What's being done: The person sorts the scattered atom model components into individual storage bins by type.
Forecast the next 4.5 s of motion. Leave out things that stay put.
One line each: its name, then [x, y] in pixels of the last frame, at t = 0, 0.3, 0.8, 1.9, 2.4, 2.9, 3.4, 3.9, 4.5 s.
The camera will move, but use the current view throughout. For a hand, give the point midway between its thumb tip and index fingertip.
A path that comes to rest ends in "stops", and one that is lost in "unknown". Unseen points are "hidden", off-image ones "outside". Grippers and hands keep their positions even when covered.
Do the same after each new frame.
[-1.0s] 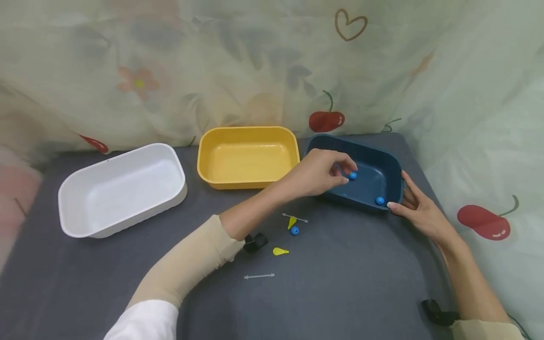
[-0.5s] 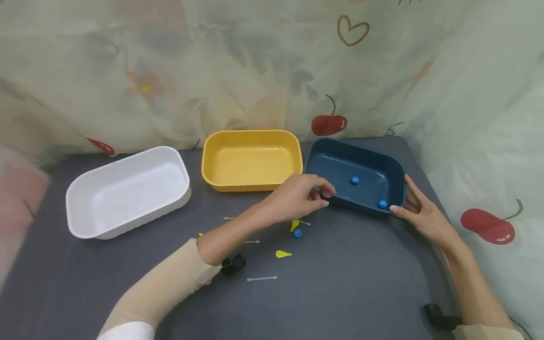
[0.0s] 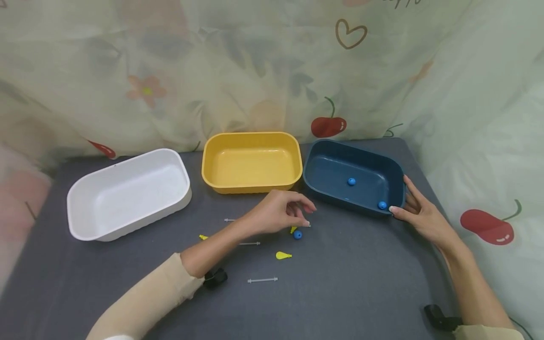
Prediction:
blue atom ball: [298, 235] [298, 235] [298, 235] [303, 227] [314, 211] [322, 197] [331, 182] [340, 173] [348, 166]
left hand: [309, 216] [303, 221] [300, 228] [306, 228] [316, 213] [324, 198] [332, 184] [340, 174] [347, 167]

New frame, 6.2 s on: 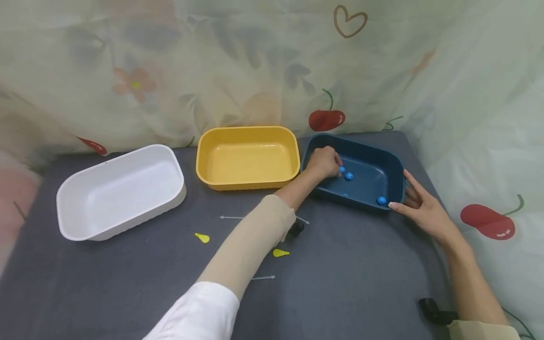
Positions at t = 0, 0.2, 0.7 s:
left hand: [338, 169] [339, 167] [335, 156]

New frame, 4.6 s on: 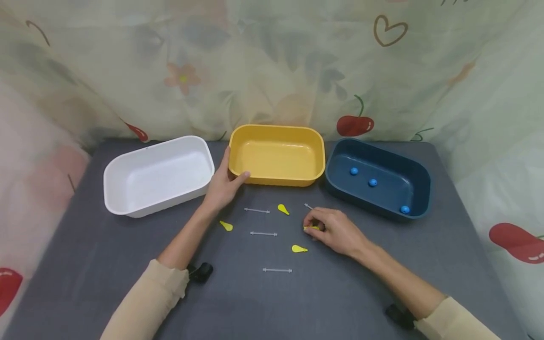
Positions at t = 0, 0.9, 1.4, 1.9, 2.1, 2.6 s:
yellow teardrop orbital piece: [313, 228] [303, 208] [295, 184] [287, 160] [283, 155] [275, 148]
right hand: [303, 228] [297, 211] [289, 187] [283, 163] [280, 159] [274, 150]

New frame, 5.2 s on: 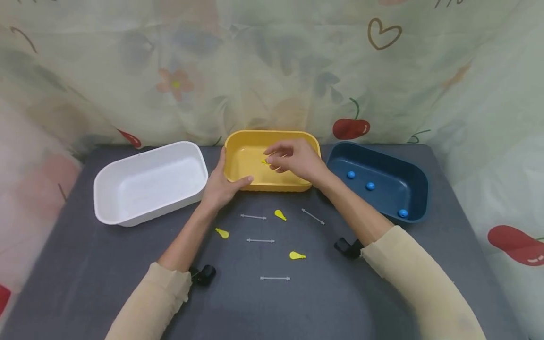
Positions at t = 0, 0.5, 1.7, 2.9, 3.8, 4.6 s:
yellow teardrop orbital piece: [280, 214] [280, 214] [280, 214] [277, 221] [277, 206] [273, 177]
right hand: [267, 159] [275, 176] [281, 211] [279, 221] [276, 206] [271, 180]

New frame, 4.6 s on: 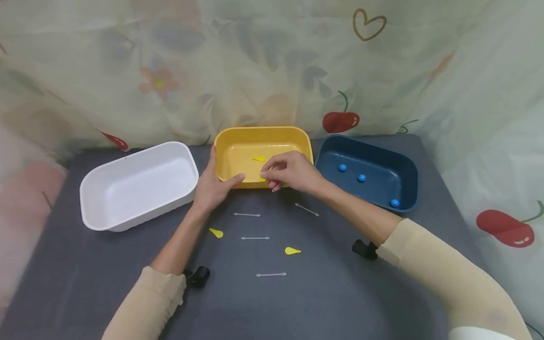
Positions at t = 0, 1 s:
yellow teardrop orbital piece: [264, 174] [263, 156]
right hand: [263, 177] [263, 157]

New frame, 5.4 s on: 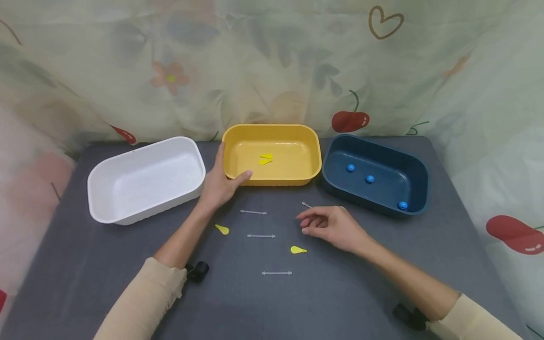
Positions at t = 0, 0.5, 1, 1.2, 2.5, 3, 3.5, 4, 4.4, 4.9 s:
yellow teardrop orbital piece: [298, 249] [298, 249] [296, 251] [296, 251] [292, 232] [289, 216] [285, 195] [281, 172] [277, 161] [274, 156]
right hand: [300, 224] [296, 247] [294, 248] [294, 249] [289, 231] [287, 215] [283, 196] [280, 173] [277, 163] [277, 156]

